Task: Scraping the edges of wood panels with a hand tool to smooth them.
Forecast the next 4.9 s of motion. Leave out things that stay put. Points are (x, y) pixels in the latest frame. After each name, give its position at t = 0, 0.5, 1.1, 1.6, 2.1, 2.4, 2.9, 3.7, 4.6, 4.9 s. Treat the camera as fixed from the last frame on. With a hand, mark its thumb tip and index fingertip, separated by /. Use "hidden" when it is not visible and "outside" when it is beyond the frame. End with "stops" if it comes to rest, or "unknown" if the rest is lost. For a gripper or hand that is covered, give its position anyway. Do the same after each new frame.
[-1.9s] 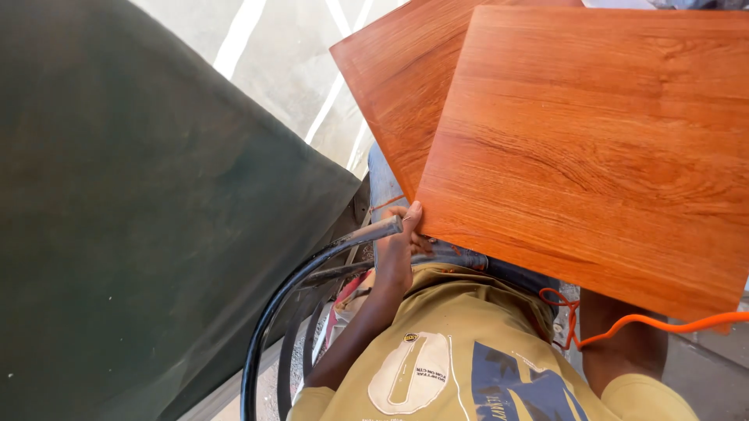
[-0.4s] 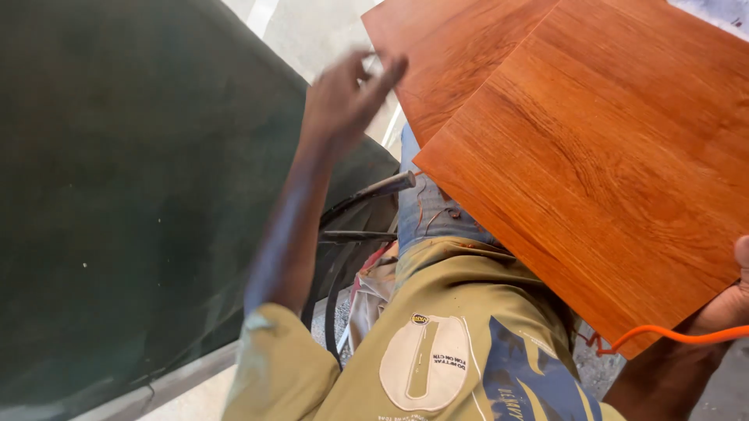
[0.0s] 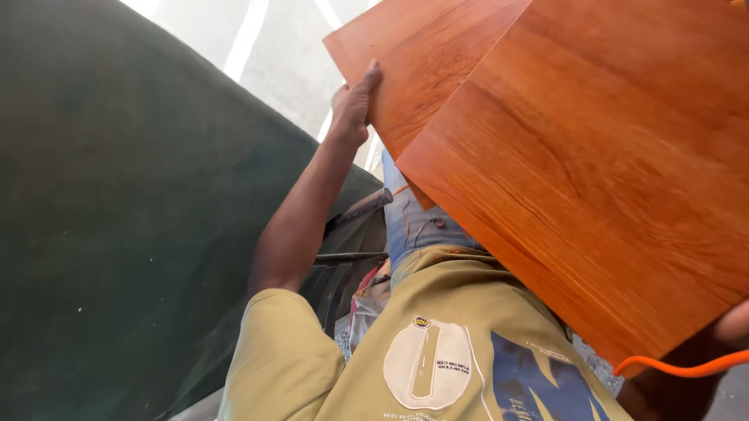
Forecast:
orange-brown wood panel: (585, 141) (593, 133) (604, 124) (578, 117) (544, 132) hidden hidden hidden hidden hidden
orange-brown wood panel: (427, 64) (469, 26) (308, 22) (386, 36) outside (432, 22) (528, 93) (495, 124) (524, 125) (511, 119)
flat metal scraper with bent tip: hidden hidden hidden (681, 99) (692, 89) (700, 82) (748, 120) (645, 121) (633, 119) (637, 114)
left hand: (374, 57)/(372, 70) outside outside outside outside outside (428, 68)/(426, 92) (388, 100)/(397, 104) unknown

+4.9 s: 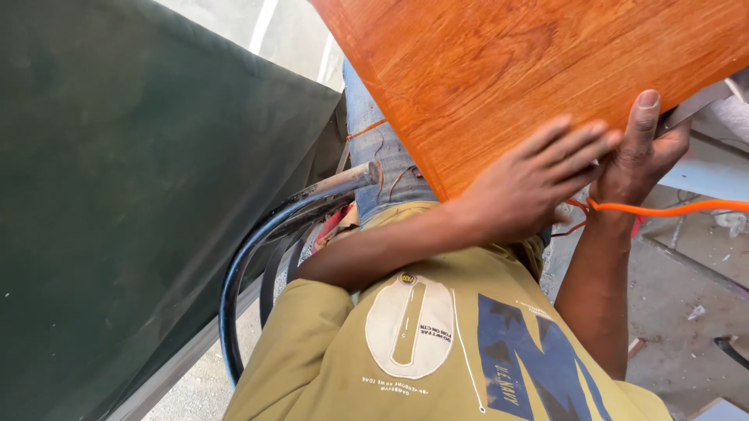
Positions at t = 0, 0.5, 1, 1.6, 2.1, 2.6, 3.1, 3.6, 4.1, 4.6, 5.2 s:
orange-brown wood panel: (515, 58) (504, 45) (505, 38) outside outside outside outside outside outside (503, 6) (501, 9)
flat metal scraper with bent tip: (699, 102) (662, 89) outside outside outside outside outside outside outside (687, 80) outside
left hand: (568, 208)/(615, 150) (471, 157)/(473, 152) (484, 147)/(461, 110) (479, 144)/(454, 101) stops
right hand: (653, 94)/(663, 68) (637, 90)/(618, 115) outside outside outside outside outside outside outside (672, 73)/(638, 85) outside

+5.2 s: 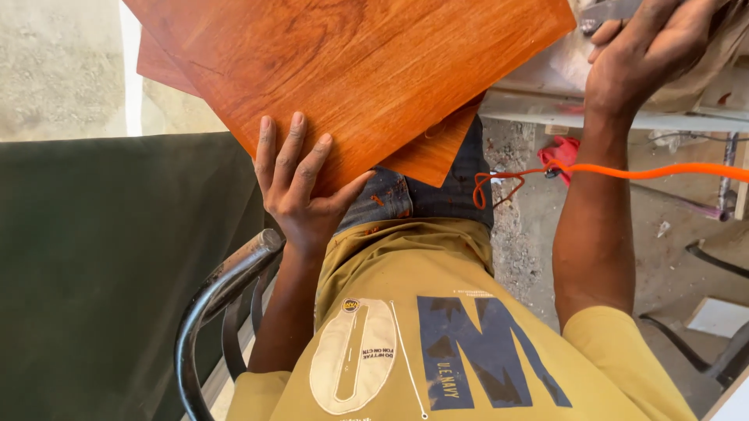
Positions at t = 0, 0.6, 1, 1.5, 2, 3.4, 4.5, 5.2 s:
orange-brown wood panel: (345, 47) (346, 42) (341, 45) (341, 46) (357, 55) (349, 60) (370, 66) (349, 57)
flat metal scraper with bent tip: (614, 11) (585, 22) (593, 17) (596, 13) (572, 29) (554, 37) (618, 87) (691, 135)
left hand: (373, 170)/(329, 144) (372, 169)/(329, 144) (372, 168)/(330, 143) (372, 169)/(329, 143) (373, 166)/(331, 140) (371, 168)/(328, 143) (411, 174)/(392, 103) (558, 137)/(552, 111)
right hand: outside outside/(603, 14) outside/(633, 20) outside/(611, 13) (600, 2)/(588, 27) (529, 43)/(512, 58) (622, 74)/(588, 80) (668, 121)/(663, 107)

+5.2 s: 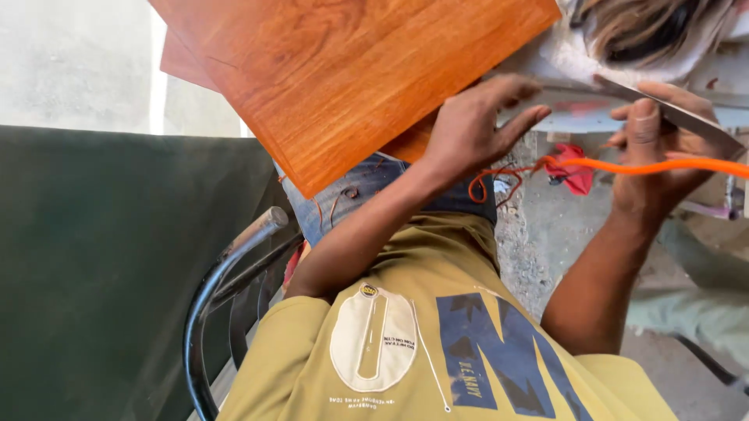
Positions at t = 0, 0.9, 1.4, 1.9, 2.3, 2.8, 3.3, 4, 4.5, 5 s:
orange-brown wood panel: (351, 53) (360, 49) (351, 28) (347, 41) (346, 47) (341, 50) (348, 54) (346, 59) (351, 59) (359, 70)
flat metal scraper with bent tip: (669, 112) (557, 16) outside outside outside outside (517, 19) (526, 11) (531, 26) (503, 90)
left hand: (547, 122)/(541, 99) (282, 137)/(302, 140) (363, 156)/(376, 174) (389, 139)/(393, 173) (390, 140)/(393, 176) (389, 141)/(393, 177) (390, 141)/(392, 174) (390, 139)/(392, 176) (389, 137)/(392, 176) (387, 136)/(396, 171)
right hand: (647, 99)/(643, 90) outside/(564, 6) outside outside outside outside outside/(527, 14) (514, 9)/(510, 31) (507, 32)/(503, 57) (471, 105)/(462, 129)

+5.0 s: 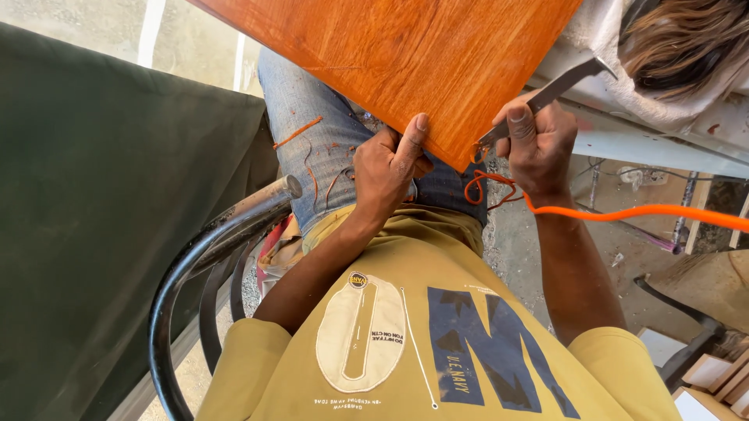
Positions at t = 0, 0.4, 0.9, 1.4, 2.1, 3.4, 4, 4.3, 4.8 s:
flat metal scraper with bent tip: (550, 91) (497, 152) (614, 7) (597, 25) (599, 33) (664, 143) (629, 153) (681, 156) (658, 166)
left hand: (424, 118)/(420, 157) (423, 120)/(417, 158) (423, 122)/(408, 164) (423, 121)/(407, 163) (422, 121)/(410, 161) (522, 184)/(524, 174) (571, 156)/(570, 128) (547, 140)/(571, 132) (505, 123)/(515, 98)
right hand: (516, 101)/(496, 125) (462, 158)/(465, 177) (586, 7)/(578, 21) (551, 38)/(545, 52) (550, 47)/(546, 60) (630, 124)/(609, 119) (595, 141)/(584, 131) (686, 147)/(665, 145) (672, 162)/(660, 169)

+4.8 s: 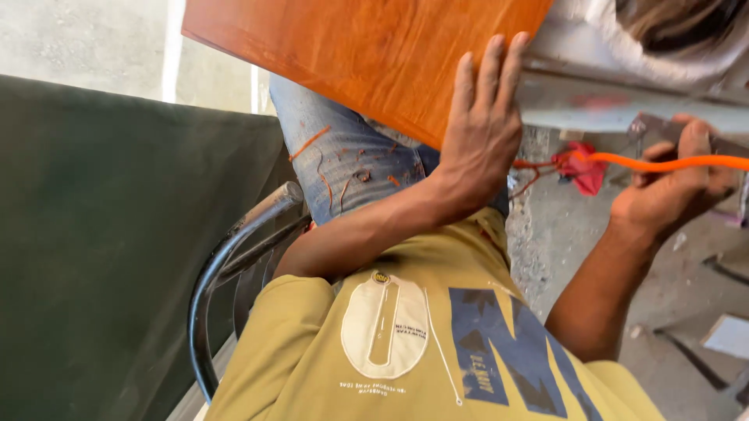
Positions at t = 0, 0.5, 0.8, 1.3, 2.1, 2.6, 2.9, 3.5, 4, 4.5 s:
orange-brown wood panel: (374, 41) (374, 41) (374, 41) (385, 60) (409, 67) (414, 71) (414, 71) (415, 73) (414, 74) (405, 73)
flat metal scraper with bent tip: (679, 132) (659, 93) (640, 100) (538, 78) (515, 88) (521, 93) (517, 97) (527, 94) (526, 96) (530, 124)
left hand: (503, 108)/(511, 81) (508, 124)/(511, 51) (509, 207)/(508, 197) (448, 161)/(440, 167) (447, 157)/(446, 150) (446, 157)/(446, 149) (445, 156)/(446, 149) (445, 157)/(445, 149) (444, 156)/(446, 149) (403, 150)/(406, 167)
right hand: (693, 127)/(682, 136) (630, 77)/(605, 85) (617, 79)/(592, 86) (502, 93)/(497, 104) (477, 110)/(479, 114) (480, 115)/(483, 119) (475, 120)/(480, 122) (483, 117)/(486, 122) (481, 119)/(484, 126) (489, 142)/(487, 151)

